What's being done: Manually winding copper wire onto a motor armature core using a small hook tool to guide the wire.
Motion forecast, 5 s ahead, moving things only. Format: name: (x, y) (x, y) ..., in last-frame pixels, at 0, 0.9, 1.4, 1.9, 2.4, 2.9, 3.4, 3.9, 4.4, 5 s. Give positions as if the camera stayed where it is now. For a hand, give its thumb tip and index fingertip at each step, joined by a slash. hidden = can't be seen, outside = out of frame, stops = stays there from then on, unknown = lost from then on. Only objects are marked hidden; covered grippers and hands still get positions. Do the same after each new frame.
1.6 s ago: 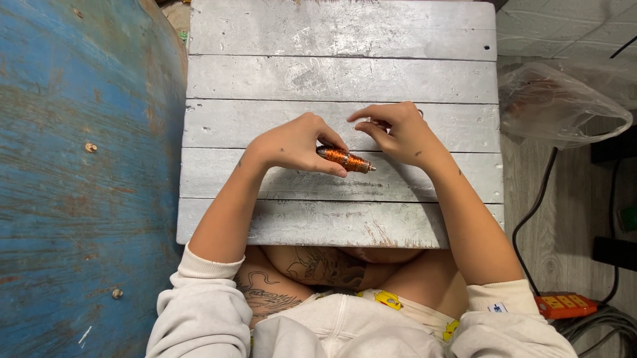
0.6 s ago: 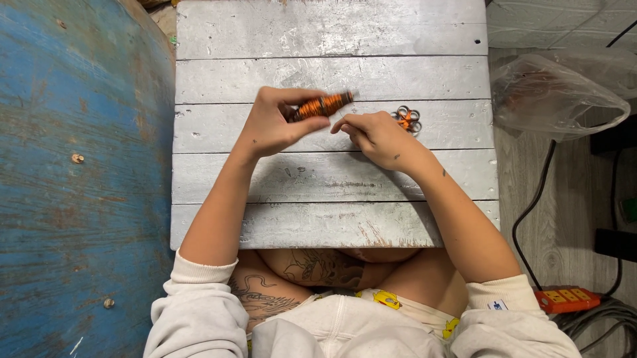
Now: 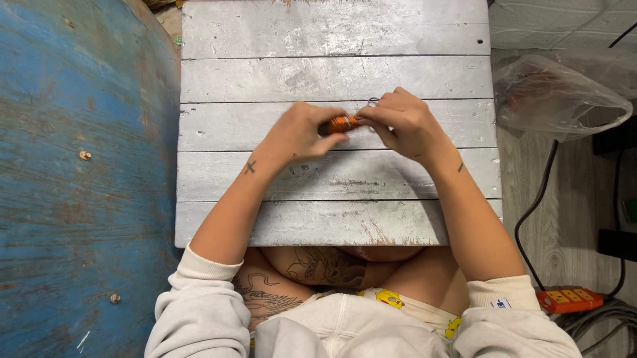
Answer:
copper-wound motor armature: (338, 124) (341, 127) (343, 167) (322, 97) (323, 105) (310, 91) (340, 113) (327, 134) (323, 102) (329, 126)
flower-shaped metal ring piece with copper wire: (374, 104) (380, 130) (383, 145) (406, 135) (423, 127) (399, 136) (371, 145) (380, 137) (400, 132) (423, 128)
left hand: (345, 138)/(349, 115) (341, 142)/(343, 115) (338, 181)/(349, 161) (327, 107)/(322, 92) (326, 117)/(313, 98) (315, 103)/(299, 84) (338, 126)/(330, 105) (332, 150)/(343, 126) (330, 116)/(325, 94) (338, 143)/(345, 114)
right hand: (363, 114)/(357, 115) (354, 130)/(362, 138) (355, 145)/(365, 142) (350, 127)/(344, 124) (363, 131)/(358, 120) (375, 107)/(367, 109) (381, 101)/(374, 103) (381, 105)/(368, 106) (351, 135)/(341, 135) (366, 141)/(363, 147)

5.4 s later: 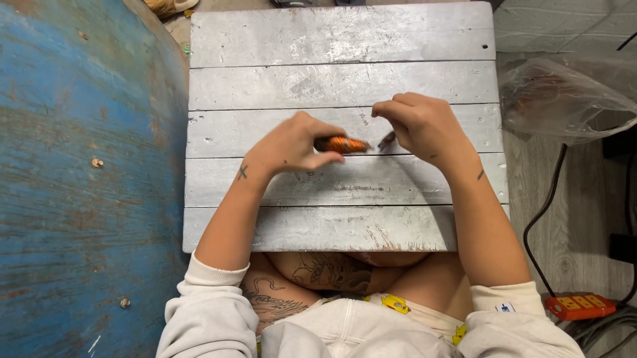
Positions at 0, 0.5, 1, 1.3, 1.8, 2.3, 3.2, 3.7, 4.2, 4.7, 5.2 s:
copper-wound motor armature: (341, 145) (331, 131) (341, 139) (345, 131) (358, 192) (307, 95) (343, 137) (338, 119) (336, 134) (314, 99) (359, 155)
flower-shaped metal ring piece with copper wire: (387, 140) (378, 166) (410, 184) (341, 170) (424, 187) (435, 179) hidden hidden (417, 113) (399, 129) (381, 145)
left hand: (343, 156)/(350, 137) (333, 148)/(335, 127) (353, 158)/(360, 128) (346, 144)/(347, 122) (355, 205)/(369, 184) (314, 108)/(305, 89) (347, 152)/(353, 124) (344, 140)/(345, 97) (342, 147)/(341, 124) (328, 113)/(321, 82) (355, 165)/(366, 139)
right hand: (390, 108)/(377, 111) (376, 151)/(370, 160) (360, 151)/(359, 167) (400, 146)/(392, 164) (389, 122)/(387, 119) (350, 127)/(336, 123) (361, 125)/(354, 128) (369, 127)/(355, 138) (372, 120)/(359, 126) (341, 146)/(331, 139) (375, 117)/(368, 124)

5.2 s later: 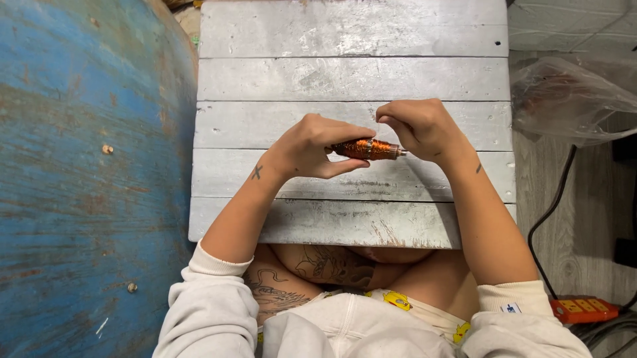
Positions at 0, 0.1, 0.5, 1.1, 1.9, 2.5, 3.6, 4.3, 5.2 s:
copper-wound motor armature: (366, 149) (362, 144) (349, 126) (330, 113) (345, 113) (373, 161) (341, 97) (377, 158) (349, 124)
flower-shaped metal ring piece with copper wire: (389, 140) (387, 142) (370, 156) (398, 138) (438, 110) hidden hidden (417, 158) (401, 104)
left hand: (362, 160)/(374, 133) (363, 153)/(371, 123) (346, 138)/(353, 113) (336, 132)/(342, 102) (351, 130)/(355, 100) (373, 174)/(380, 153) (353, 104)/(343, 85) (375, 172)/(384, 143) (353, 136)/(354, 113)
right hand: (384, 111)/(376, 119) (381, 116)/(378, 124) (373, 146)/(392, 154) (368, 146)/(355, 142) (377, 129)/(377, 129) (385, 122)/(376, 121) (358, 146)/(356, 148) (393, 119)/(388, 122) (379, 123)/(377, 127)

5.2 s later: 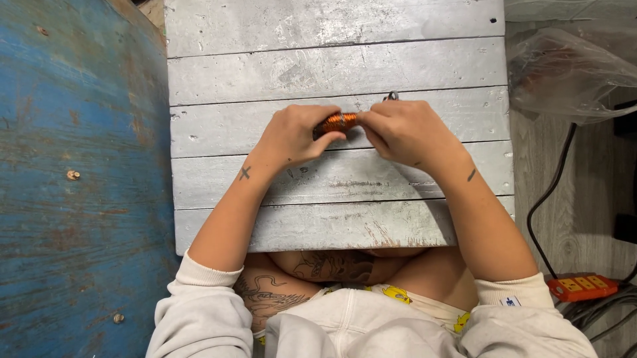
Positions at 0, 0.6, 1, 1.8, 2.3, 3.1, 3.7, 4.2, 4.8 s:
copper-wound motor armature: (336, 122) (332, 118) (321, 101) (343, 148) (318, 104) (346, 121) (325, 102) (338, 111) (347, 132)
flower-shaped metal ring piece with copper wire: (391, 98) (369, 152) (361, 151) (374, 138) (356, 160) hidden hidden (363, 152) (381, 148)
left hand: (341, 135)/(341, 111) (337, 132)/(340, 108) (332, 110)/(326, 91) (347, 158)/(354, 136) (330, 116)/(326, 88) (350, 132)/(346, 107) (335, 115)/(329, 85) (340, 125)/(337, 99) (352, 142)/(353, 116)
right hand: (368, 120)/(366, 124) (365, 123)/(364, 129) (357, 126)/(351, 126) (375, 123)/(361, 124) (353, 137)/(338, 134) (368, 125)/(361, 131) (354, 130)/(353, 141) (358, 124)/(357, 128) (369, 113)/(355, 124)

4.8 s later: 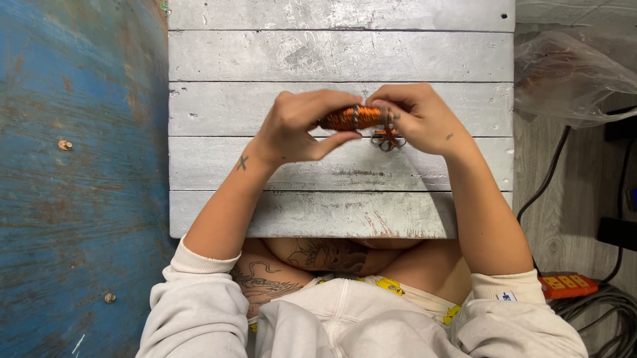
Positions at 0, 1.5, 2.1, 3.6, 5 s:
copper-wound motor armature: (355, 118) (351, 117) (340, 103) (371, 111) (341, 83)
flower-shaped metal ring piece with copper wire: (388, 137) (389, 121) (384, 119) (397, 98) (359, 119)
left hand: (359, 130)/(363, 102) (348, 125)/(344, 105) (351, 118)/(355, 85) (368, 119)/(378, 76) (349, 94)/(352, 61)
right hand: (379, 100)/(364, 111) (385, 106)/(382, 106) (375, 106)/(365, 105) (397, 75)/(392, 76) (417, 314)/(412, 297)

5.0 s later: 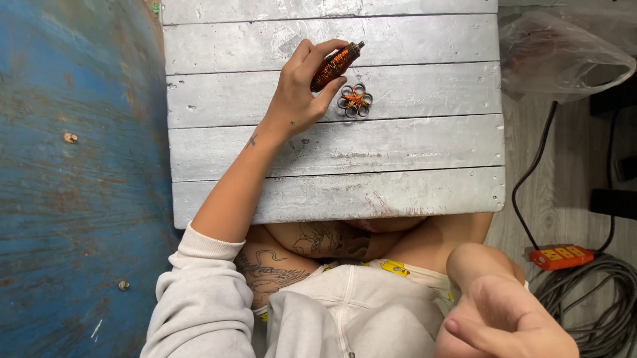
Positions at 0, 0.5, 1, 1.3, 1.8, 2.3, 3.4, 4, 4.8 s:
copper-wound motor armature: (335, 66) (336, 68) (333, 59) (330, 53) (325, 55) (340, 84) (353, 102) (336, 89) (310, 46)
flower-shaped metal ring piece with copper wire: (354, 100) (354, 100) (354, 100) (354, 100) hidden hidden (391, 106) hidden hidden
left hand: (344, 78)/(346, 43) (343, 80)/(347, 47) (339, 70)/(340, 35) (336, 66)/(342, 27) (335, 66)/(334, 31) (334, 89)/(336, 69) (348, 108)/(363, 81) (327, 91)/(337, 71) (301, 59)/(302, 30)
right hand: (419, 293)/(413, 278) (394, 247)/(394, 246) (402, 191)/(379, 168) (350, 65)/(341, 42) (356, 76)/(348, 71) (366, 74)/(360, 79) (372, 76)/(368, 81) (362, 62)/(359, 62) (342, 88)/(334, 89)

